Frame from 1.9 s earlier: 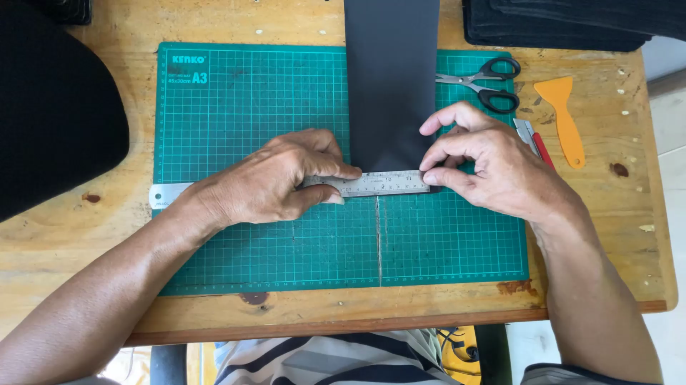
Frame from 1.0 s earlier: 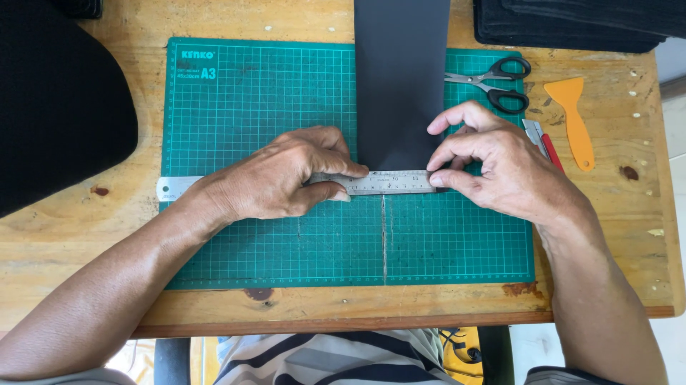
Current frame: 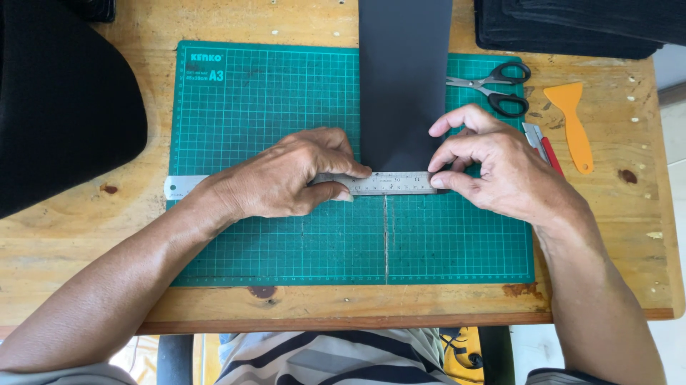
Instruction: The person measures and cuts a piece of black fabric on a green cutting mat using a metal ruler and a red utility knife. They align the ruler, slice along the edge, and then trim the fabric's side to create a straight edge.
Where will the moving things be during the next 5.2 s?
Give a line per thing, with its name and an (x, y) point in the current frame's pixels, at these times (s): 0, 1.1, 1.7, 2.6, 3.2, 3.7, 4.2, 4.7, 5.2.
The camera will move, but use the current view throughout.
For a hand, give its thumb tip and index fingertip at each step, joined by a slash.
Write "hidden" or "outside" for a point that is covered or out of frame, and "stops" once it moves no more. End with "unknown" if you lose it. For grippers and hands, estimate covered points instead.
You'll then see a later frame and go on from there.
red utility knife: (550, 156) hidden (568, 179) (473, 247) (467, 244) (455, 237) (450, 234) (456, 265) (458, 248)
left hand: (348, 197)/(370, 173) (394, 182)/(416, 195) (401, 184)/(415, 199) (393, 183)/(438, 187) (394, 184)/(436, 188) (393, 183)/(433, 190) (396, 187)/(432, 187) stops
right hand: (432, 184)/(432, 179) (482, 148)/(469, 148) (550, 192)/(567, 149) (457, 238)/(458, 197) (453, 240)/(457, 195) (446, 244)/(447, 194) (446, 244)/(442, 196) (447, 263)/(450, 220) (450, 243)/(452, 203)

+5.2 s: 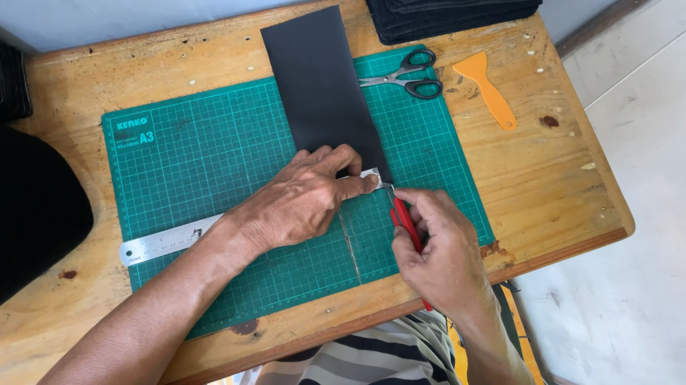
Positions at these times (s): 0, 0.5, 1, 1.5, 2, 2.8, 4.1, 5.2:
metal ruler: (254, 216) (252, 216) (253, 216) (252, 216) (252, 217) (240, 217) (197, 157) (224, 183)
black fabric strip: (325, 98) (325, 98) (325, 98) (325, 98) (325, 98) (350, 131) (347, 187) (379, 221)
red utility knife: (409, 233) (403, 223) (439, 229) (491, 157) stops
left hand: (345, 192)/(378, 183) (346, 191)/(375, 183) (341, 191)/(376, 185) (341, 190)/(375, 185) (350, 191)/(378, 185) (333, 194)/(339, 195) (252, 98)/(268, 69) (309, 144)/(312, 132)
right hand: (405, 230)/(395, 193) (402, 228)/(389, 192) (428, 232)/(417, 186) (466, 152)/(474, 119) (394, 171)/(392, 179) (422, 212)/(404, 218) (432, 170)/(425, 166) (449, 307)/(426, 264)

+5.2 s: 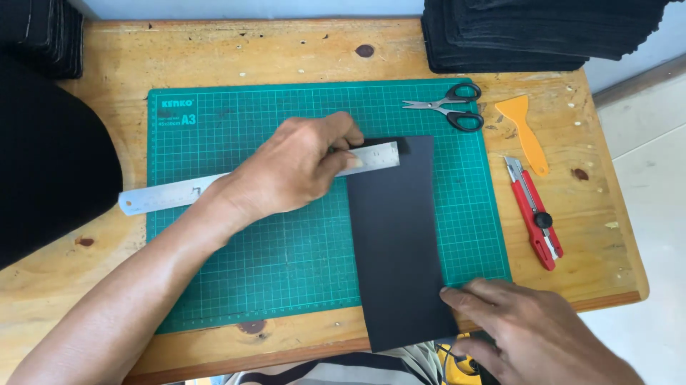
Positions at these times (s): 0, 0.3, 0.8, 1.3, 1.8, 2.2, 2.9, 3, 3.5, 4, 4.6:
metal ruler: (262, 179) (277, 168) (287, 158) (288, 157) (286, 152) stops
left hand: (352, 156)/(357, 144) (370, 155)/(377, 149) (362, 137)/(371, 130) (326, 159)/(342, 150) (320, 154)/(340, 144) stops
right hand: (459, 340)/(441, 293) (444, 189)/(443, 169) (412, 154)/(413, 126) (417, 159)/(409, 130) (416, 159)/(406, 129) (416, 158)/(406, 130) (417, 159)/(407, 129) (421, 160)/(410, 124) (421, 161)/(411, 133) (417, 148)/(404, 143) (417, 149)/(404, 144)

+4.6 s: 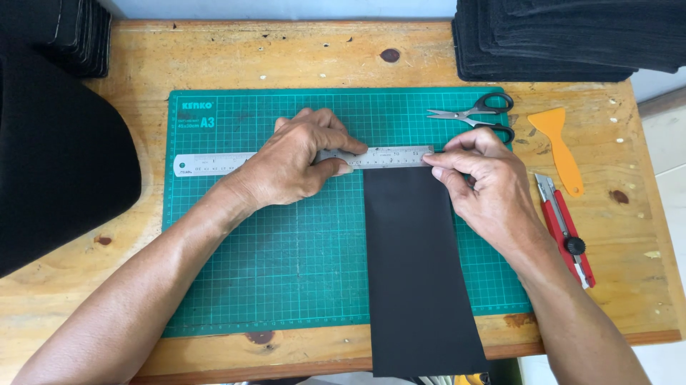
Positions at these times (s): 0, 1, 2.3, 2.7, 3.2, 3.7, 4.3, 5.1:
metal ruler: (305, 160) (305, 160) (305, 160) (307, 161) (312, 162) stops
red utility knife: (564, 230) (564, 230) (564, 234) (568, 240) (576, 212) stops
left hand: (341, 166)/(362, 155) (341, 165)/(367, 154) (397, 172)/(416, 173) (416, 206)/(416, 169) (420, 208)/(419, 170) (424, 206)/(426, 169) (424, 208)/(425, 172) (388, 187)/(403, 168)
right hand: (440, 164)/(426, 159) (438, 171)/(426, 164) (552, 226)/(547, 217) (586, 247)/(535, 206) (447, 185)/(440, 155) (447, 186)/(439, 154) (447, 188)/(440, 153) (452, 187)/(433, 161)

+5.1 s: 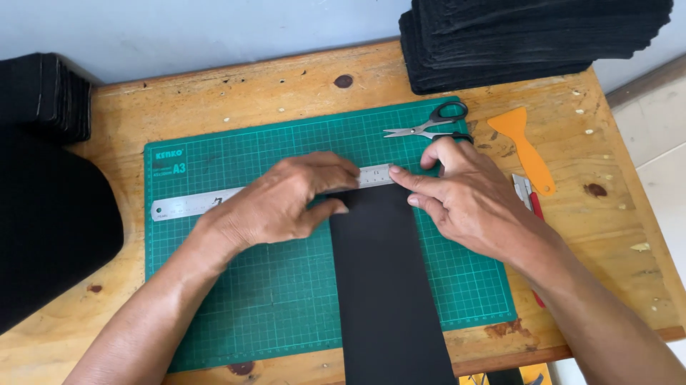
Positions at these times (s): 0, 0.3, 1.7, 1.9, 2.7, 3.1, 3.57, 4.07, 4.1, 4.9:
red utility knife: (536, 212) (536, 212) (536, 212) (536, 212) (536, 212) (536, 212) (534, 238) (514, 76) (494, 74) (414, 85)
left hand: (346, 209)/(360, 189) (303, 199)/(315, 187) (306, 202)/(320, 180) (305, 205)/(322, 176) (375, 211)/(382, 188) (377, 204)/(385, 187) (376, 202)/(386, 190) (379, 205)/(389, 183) (380, 207)/(389, 183) (380, 211)/(395, 180)
right hand: (415, 200)/(394, 177) (418, 203)/(392, 177) (416, 200)/(390, 176) (416, 201)/(390, 176) (456, 198)/(432, 164) (591, 246)/(521, 218) (567, 233)/(530, 229) (494, 110)/(494, 51) (472, 111)/(473, 50) (404, 133)/(398, 66)

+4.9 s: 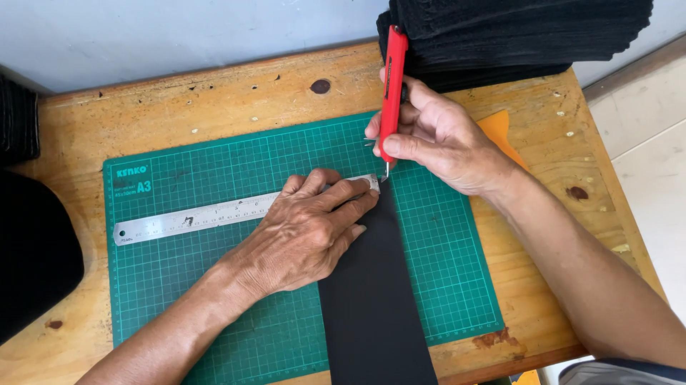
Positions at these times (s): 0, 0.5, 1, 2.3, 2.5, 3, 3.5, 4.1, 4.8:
red utility knife: (392, 98) (387, 108) (395, 104) (381, 110) (379, 109) (388, 101) (386, 108) stops
right hand: (384, 147)/(375, 74) (380, 155)/(370, 88) (385, 152)/(379, 83) (377, 159)/(362, 97) (377, 159)/(362, 96) (382, 152)/(370, 84) (379, 160)/(366, 98) (378, 164)/(364, 98) (378, 159)/(367, 93)

